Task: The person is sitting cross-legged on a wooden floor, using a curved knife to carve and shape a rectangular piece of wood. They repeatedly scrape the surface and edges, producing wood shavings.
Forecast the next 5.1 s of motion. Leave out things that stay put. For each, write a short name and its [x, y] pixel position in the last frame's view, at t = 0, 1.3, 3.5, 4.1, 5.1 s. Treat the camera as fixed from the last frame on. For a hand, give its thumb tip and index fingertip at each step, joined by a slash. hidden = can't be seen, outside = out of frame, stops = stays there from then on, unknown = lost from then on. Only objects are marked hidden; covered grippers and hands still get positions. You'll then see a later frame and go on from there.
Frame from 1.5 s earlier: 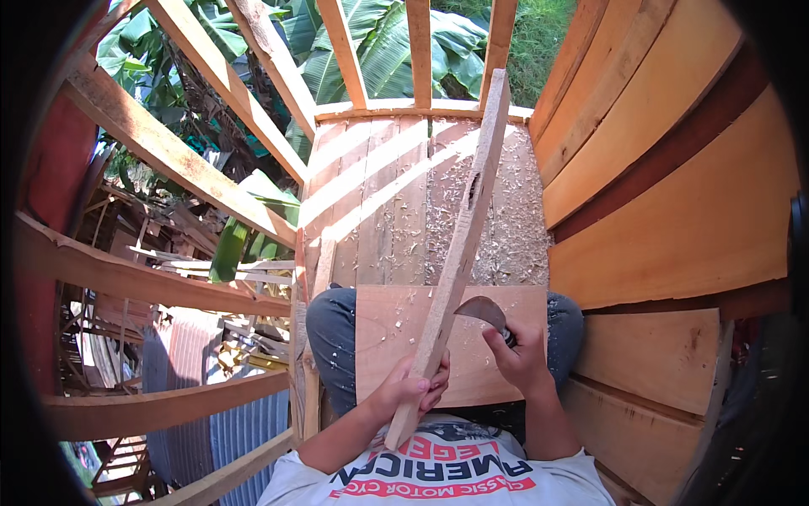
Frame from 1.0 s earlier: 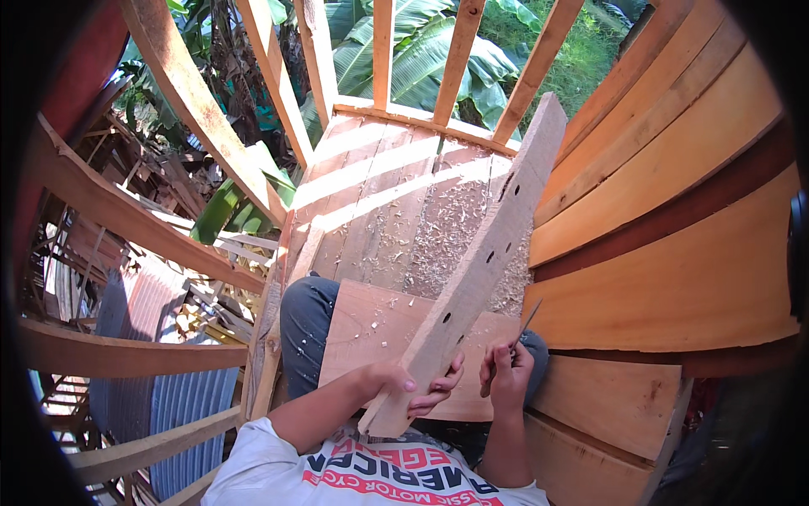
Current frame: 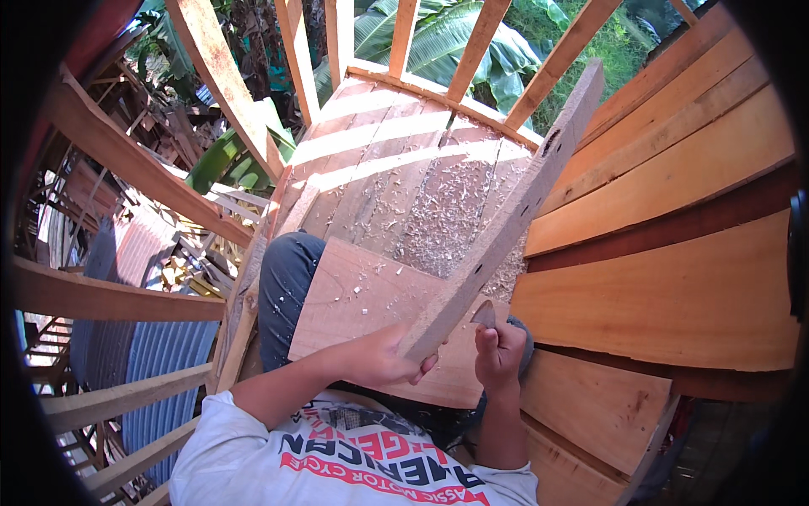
long wooden plank with holes: [512, 224] [506, 229] [510, 264] [466, 246] [454, 230]
curved carving knife: [488, 321] [466, 329] [491, 338] [483, 337] [462, 278]
left hand: [422, 370]/[444, 346] [410, 376]/[427, 345] [399, 404]/[414, 366] [389, 391]/[420, 367] [372, 396]/[391, 368]
right hand: [481, 326]/[481, 342] [450, 337]/[485, 342] [501, 337]/[508, 351] [458, 351]/[468, 359] [452, 311]/[470, 319]

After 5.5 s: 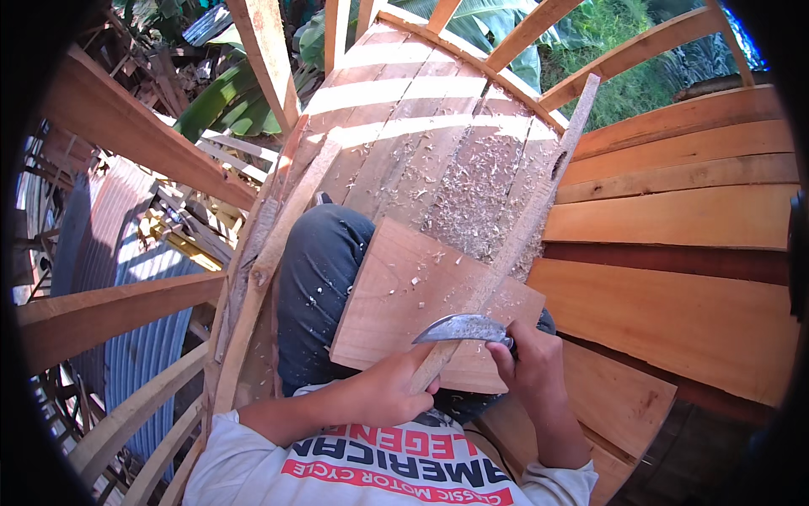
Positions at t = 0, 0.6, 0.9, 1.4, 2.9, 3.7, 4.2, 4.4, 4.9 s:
long wooden plank with holes: [527, 228] [513, 241] [512, 240] [520, 250] [533, 247] [526, 251] [525, 252] stops
curved carving knife: [480, 329] [510, 292] [509, 286] [519, 287] [511, 304] [492, 312] [463, 343] [488, 312] [458, 340]
left hand: [432, 396]/[443, 363] [430, 399]/[445, 373] [432, 404]/[444, 386] [437, 413]/[455, 383] [404, 411]/[431, 386] [408, 414]/[434, 379] stops
right hand: [496, 327]/[519, 332] [496, 318]/[523, 325] [499, 316]/[521, 323] [510, 312]/[526, 318] [527, 363]/[504, 349] [513, 365]/[490, 365] [511, 365]/[483, 370] [517, 355]/[491, 360] [506, 359]/[484, 362]

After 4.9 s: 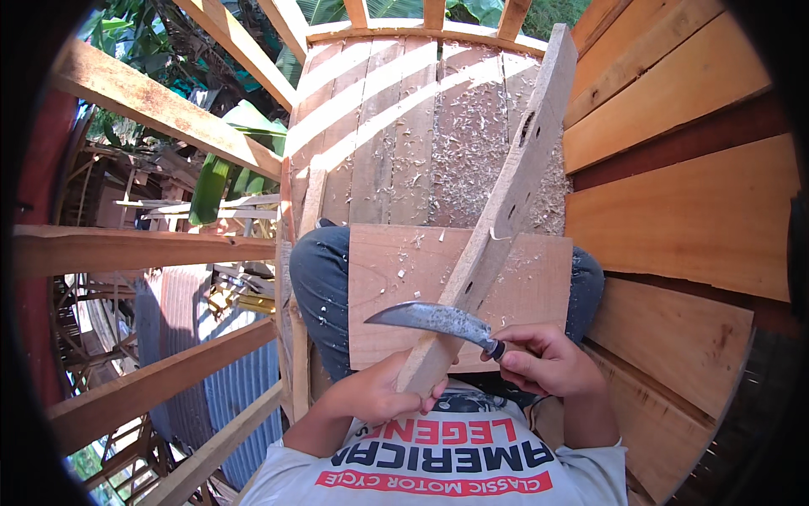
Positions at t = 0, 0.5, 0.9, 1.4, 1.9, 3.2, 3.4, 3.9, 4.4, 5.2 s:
long wooden plank with holes: [508, 205] [507, 208] [511, 203] [519, 208] [525, 216] [508, 213] [511, 211] [513, 215] [519, 222] [522, 223]
curved carving knife: [455, 323] [480, 282] [451, 311] [521, 233] [508, 255] [488, 248] [506, 227] [481, 271] [556, 208] [546, 202]
right hand: [516, 331]/[495, 338] [523, 317]/[505, 320] [521, 306]/[503, 316] [528, 308]/[514, 310] [529, 315]/[511, 327] [524, 299]/[515, 312] [523, 294]/[511, 308] [540, 272]/[527, 284] [556, 271]/[540, 275] [580, 245]/[562, 249]

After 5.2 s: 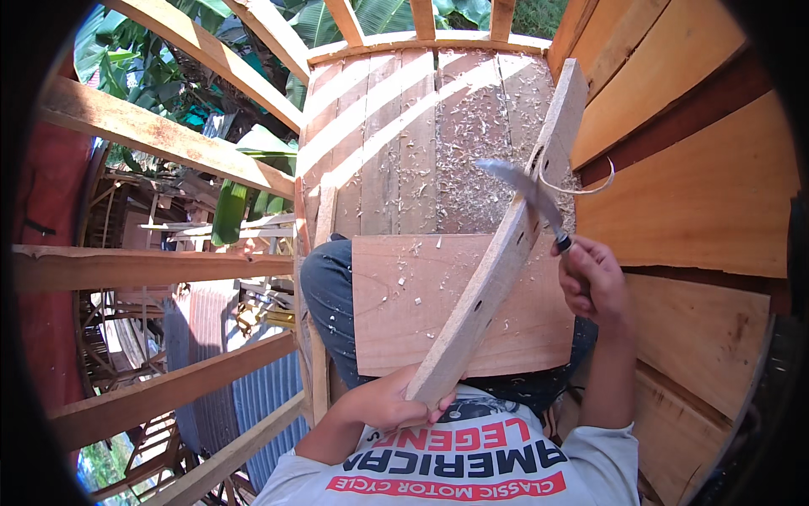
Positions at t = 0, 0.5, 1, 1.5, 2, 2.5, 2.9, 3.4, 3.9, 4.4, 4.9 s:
long wooden plank with holes: [520, 224] [507, 221] [523, 193] [552, 214] [544, 212] [546, 159] [544, 152] [574, 170] [529, 161] [511, 166] [505, 179]
curved carving knife: [538, 200] [615, 185] [585, 217] [611, 247] [592, 251] [577, 263] [565, 282] [588, 235] [559, 283] [516, 309] [528, 303]
left hand: [428, 414]/[460, 380] [417, 408]/[440, 379] [445, 399]/[471, 363] [487, 372]/[512, 366] [485, 383]/[511, 358] [495, 340]/[465, 293] [480, 329]/[438, 282] [501, 358]/[465, 295] [483, 353]/[444, 286] [473, 348]/[429, 284] [470, 361]/[427, 294]
right hand: [577, 241]/[560, 247] [594, 218]/[582, 226] [541, 257]/[547, 263] [540, 275]/[562, 286] [534, 287]/[552, 297] [549, 284]/[530, 300] [541, 297]/[535, 314] [529, 293]/[536, 259] [541, 309]/[535, 314] [507, 325]/[538, 325] [515, 320]/[555, 318]

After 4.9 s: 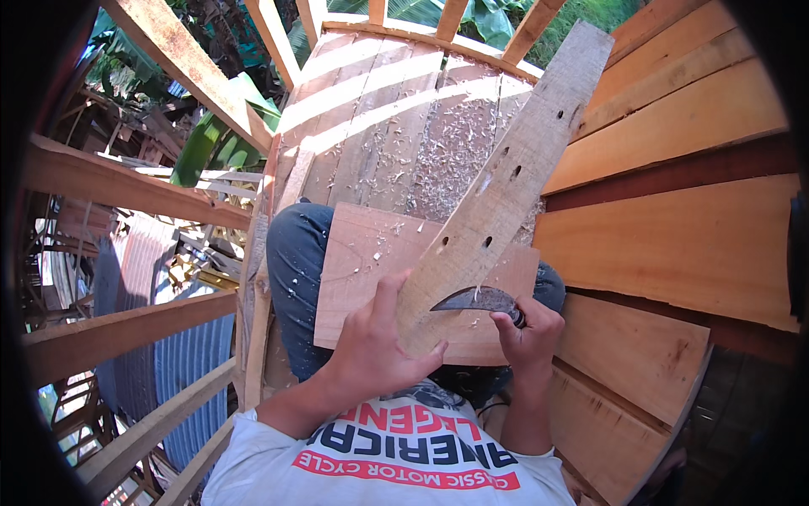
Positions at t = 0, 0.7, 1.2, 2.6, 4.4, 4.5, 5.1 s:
long wooden plank with holes: [508, 183] [486, 183] [479, 181] [491, 198] [452, 191] [451, 202] [469, 207]
curved carving knife: [493, 300] [487, 281] [495, 267] [486, 271] [476, 218] [497, 207] [459, 237]
left hand: [440, 343]/[411, 271] [426, 354]/[395, 285] [420, 361]/[390, 294] [420, 368]/[393, 302] [386, 371]/[359, 309] [388, 370]/[361, 308] [397, 368]/[369, 310]
right hand: [481, 313]/[514, 319] [483, 293]/[518, 306] [488, 278]/[523, 293] [480, 292]/[502, 302] [480, 241]/[500, 261] [483, 240]/[501, 261] [496, 230]/[504, 247]

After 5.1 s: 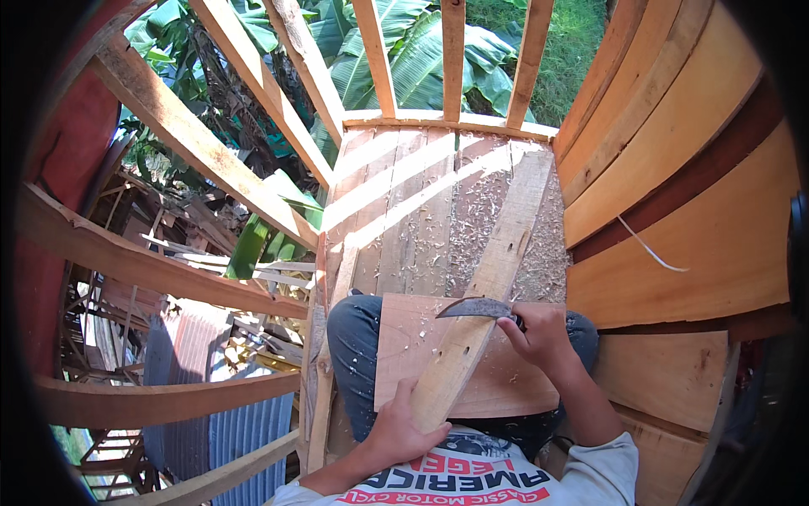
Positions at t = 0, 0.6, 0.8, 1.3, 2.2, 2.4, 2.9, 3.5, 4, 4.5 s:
long wooden plank with holes: [493, 281] [516, 265] [545, 265] [541, 274] [516, 289] [526, 279] [537, 247] [527, 260] [520, 284] [507, 273]
curved carving knife: [489, 307] [543, 277] [562, 262] [573, 280] [567, 291] [561, 289] [550, 312] [555, 296] [620, 260] [552, 291]
left hand: [446, 424]/[419, 379] [430, 416]/[446, 370] [424, 424]/[448, 377] [418, 431]/[458, 410] [495, 360]/[500, 354] [486, 370]/[480, 333] [458, 368]/[436, 318] [443, 379]/[416, 331] [433, 397]/[411, 351] [439, 397]/[415, 350]
right hand: [519, 295]/[530, 307] [545, 291]/[527, 313] [537, 289]/[519, 298] [528, 303]/[519, 295] [529, 296]/[520, 317] [545, 296]/[516, 321] [554, 322]/[542, 332] [554, 312]/[574, 325] [600, 281]/[605, 304] [548, 306]/[571, 321]

